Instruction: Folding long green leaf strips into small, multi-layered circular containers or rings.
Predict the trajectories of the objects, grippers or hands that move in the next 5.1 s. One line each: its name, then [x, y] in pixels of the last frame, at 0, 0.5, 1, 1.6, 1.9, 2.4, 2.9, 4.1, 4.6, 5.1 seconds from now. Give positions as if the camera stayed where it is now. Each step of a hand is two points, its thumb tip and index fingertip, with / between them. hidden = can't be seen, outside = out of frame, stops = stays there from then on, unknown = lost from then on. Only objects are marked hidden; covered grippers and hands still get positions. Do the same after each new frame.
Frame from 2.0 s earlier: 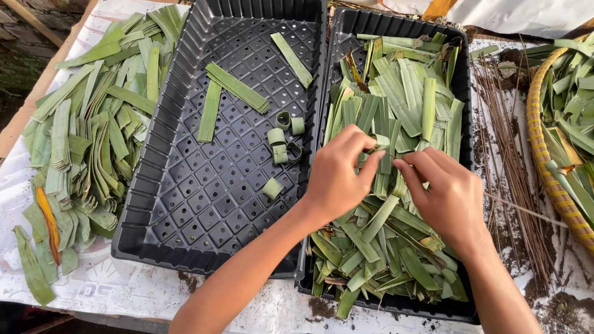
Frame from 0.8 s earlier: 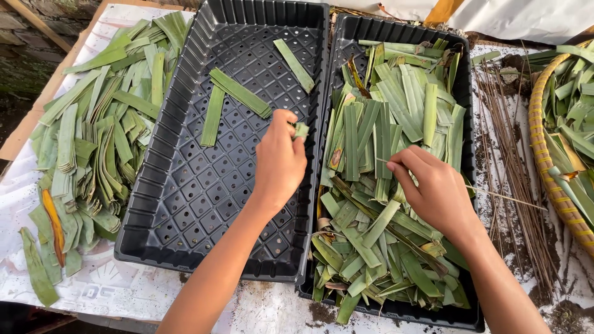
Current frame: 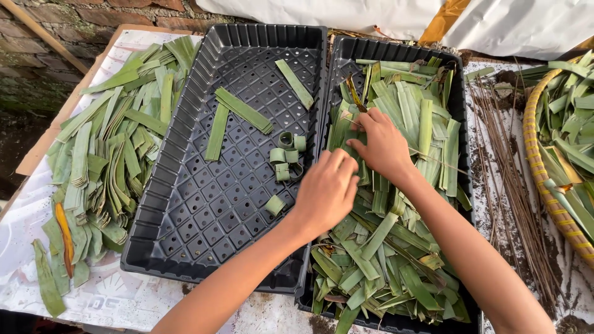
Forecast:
thin wooden stick: [418, 153] [431, 159] [451, 169] [444, 174] [433, 174] [431, 179] [422, 183] [435, 209] [454, 223] [465, 217]
green leaf strip: [357, 148] [380, 178] [361, 189] [351, 182] [342, 189] [341, 190] [339, 200] [317, 197] [320, 184] [333, 181]
left hand: [353, 177]/[353, 176] [368, 174]/[375, 169] [367, 173]/[370, 171] [367, 174]/[374, 169] [358, 175]/[369, 165] [357, 174]/[367, 160] [358, 173]/[375, 160] [360, 170]/[361, 166] [367, 171]/[367, 175] [360, 169]/[369, 170]
right hand: [353, 143]/[357, 130] [395, 139]/[399, 132] [388, 169]/[381, 170] [385, 171]/[381, 162] [379, 171]/[374, 164] [365, 197]/[367, 177] [375, 179]/[381, 183] [382, 175]/[375, 184] [385, 177]/[383, 189] [388, 177]/[384, 185]

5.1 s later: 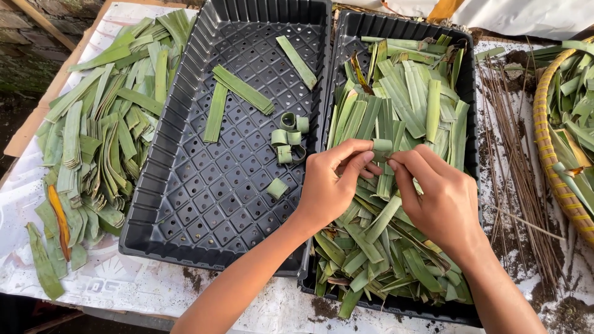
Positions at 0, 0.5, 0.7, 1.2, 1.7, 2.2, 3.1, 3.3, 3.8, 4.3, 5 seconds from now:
thin wooden stick: [478, 201] [470, 198] [468, 198] [460, 200] [463, 199] [455, 201] [490, 210] [487, 195] [439, 201] [476, 211] [447, 202]
green leaf strip: [381, 148] [383, 157] [380, 161] [379, 159] [376, 157] [379, 158] [376, 153] [377, 160] [374, 148] [383, 157] [374, 155]
left hand: [369, 151]/[379, 152] [373, 157]/[383, 158] [369, 158]/[380, 159] [366, 157]/[380, 155] [373, 168]/[380, 163] [373, 168]/[380, 163] [373, 165]/[375, 161] [362, 175]/[375, 169] [378, 161]/[380, 158] [378, 175]/[379, 170] [377, 169]/[380, 164]
right hand: [397, 160]/[393, 168] [395, 160]/[391, 167] [393, 164]/[387, 172] [391, 167]/[387, 168] [386, 166]/[379, 174] [386, 167]/[385, 174] [392, 168]/[409, 188] [391, 174]/[415, 194] [400, 164]/[398, 165] [404, 178]/[404, 181] [394, 167]/[392, 177]

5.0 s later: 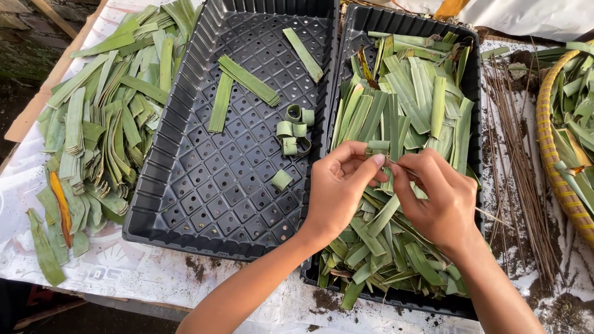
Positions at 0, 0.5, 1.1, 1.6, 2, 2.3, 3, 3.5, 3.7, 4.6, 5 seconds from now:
thin wooden stick: [450, 195] [470, 206] [439, 202] [432, 158] hidden hidden hidden hidden hidden hidden hidden
green leaf strip: [378, 148] [376, 162] [312, 145] [266, 133] stops
green leaf strip: [373, 116] [373, 116] [373, 116] [373, 116] [367, 116] [380, 104] [393, 126] [398, 123] [395, 128] [388, 150] [391, 146]
left hand: [382, 161]/[384, 157] [381, 175]/[382, 170] [289, 150]/[290, 139] [352, 148]/[347, 138] [343, 154]/[347, 143] [372, 137]/[359, 121] [390, 152]/[391, 157] [384, 148]/[388, 153] [379, 150]/[389, 151] [376, 150]/[382, 142] [377, 152]/[388, 147]
right hand: [398, 160]/[396, 169] [425, 146]/[426, 161] [373, 169]/[381, 184] [370, 126]/[373, 103] [378, 109]/[385, 88] [397, 100]/[404, 97] [411, 139]/[406, 138] [408, 141]/[410, 119] [403, 141]/[402, 127] [380, 175]/[383, 155] [393, 163]/[407, 157]

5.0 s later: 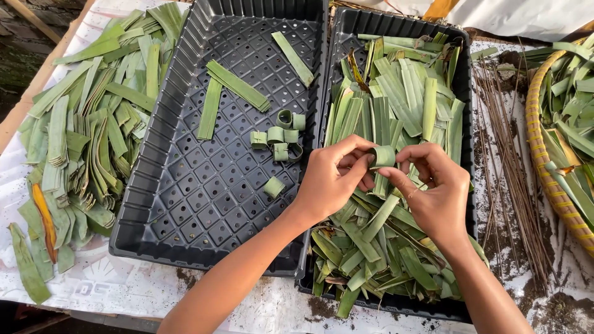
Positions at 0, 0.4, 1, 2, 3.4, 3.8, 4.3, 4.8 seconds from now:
green leaf strip: [382, 157] [388, 151] [387, 153] [368, 149] [378, 153] [376, 164] [376, 170] [367, 164]
left hand: [370, 157]/[381, 153] [373, 152]/[376, 140] [376, 160]/[383, 152] [363, 156]/[363, 150] [370, 157]/[377, 150] [368, 161]/[375, 157] [369, 166]/[378, 164] [359, 159]/[369, 159]
right hand: [386, 168]/[400, 162] [390, 157]/[398, 164] [384, 159]/[391, 168] [387, 161]/[382, 165] [390, 160]/[388, 167] [392, 166]/[387, 177] [392, 167]/[387, 189] [385, 164]/[376, 168]

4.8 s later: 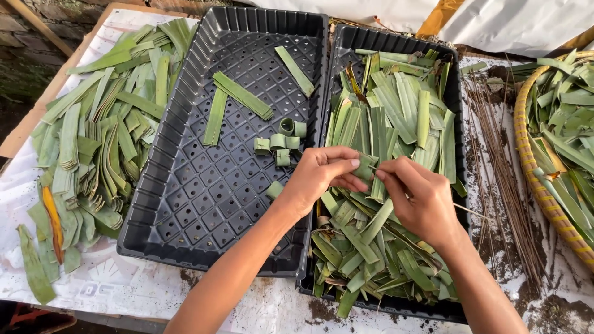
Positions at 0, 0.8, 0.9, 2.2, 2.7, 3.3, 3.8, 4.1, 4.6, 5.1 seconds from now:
thin wooden stick: [437, 198] [433, 209] [431, 211] [449, 207] [426, 191] [450, 190] [434, 193] [394, 203] [371, 199] [408, 159]
green leaf strip: [366, 167] [369, 167] [369, 169] [367, 159] [387, 169] [366, 159] [340, 156] [299, 170] [309, 191] hidden
left hand: [358, 164]/[367, 164] [367, 177]/[369, 173] [364, 178]/[366, 177] [364, 168]/[367, 177] [383, 189]/[385, 182] [369, 169]/[367, 173] [346, 168]/[344, 162] [295, 178]/[296, 174] [299, 190]/[292, 175] [308, 164]/[312, 163]
right hand: [383, 169]/[374, 172] [380, 174]/[379, 184] [377, 174]/[378, 186] [386, 179]/[393, 188] [402, 175]/[380, 175] [401, 168]/[403, 177] [389, 178]/[383, 184] [358, 191]/[354, 196] [316, 198]/[309, 181] [366, 156]/[367, 146]

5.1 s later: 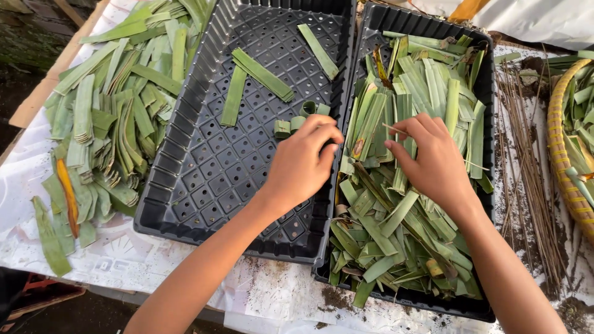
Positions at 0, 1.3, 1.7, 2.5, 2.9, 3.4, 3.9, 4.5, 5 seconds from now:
thin wooden stick: [436, 148] [457, 129] [436, 141] [464, 115] [461, 130] [457, 149] [453, 170] [449, 171] [448, 176]
brown-tipped leaf strip: [369, 126] [420, 168] [427, 188] [427, 188] [427, 188] [427, 188] [427, 188] [427, 188] hidden
dark green leaf strip: hidden hidden [372, 114] [404, 130] [399, 163] [401, 160] [398, 154] [403, 158] [408, 158]
left hand: [333, 148]/[337, 147] [354, 147]/[365, 131] [343, 147]/[362, 127] [395, 137]/[392, 117] [401, 155]/[405, 152] [396, 155]/[408, 149] [388, 149]/[404, 136] [388, 155]/[408, 142] [393, 154]/[404, 138]
right hand: [391, 144]/[393, 133] [417, 125]/[410, 132] [386, 126]/[392, 107] [426, 117]/[430, 108] [428, 142]/[426, 139] [421, 146]/[431, 123] [396, 166]/[398, 153] [402, 154]/[407, 165] [410, 152]/[411, 168]

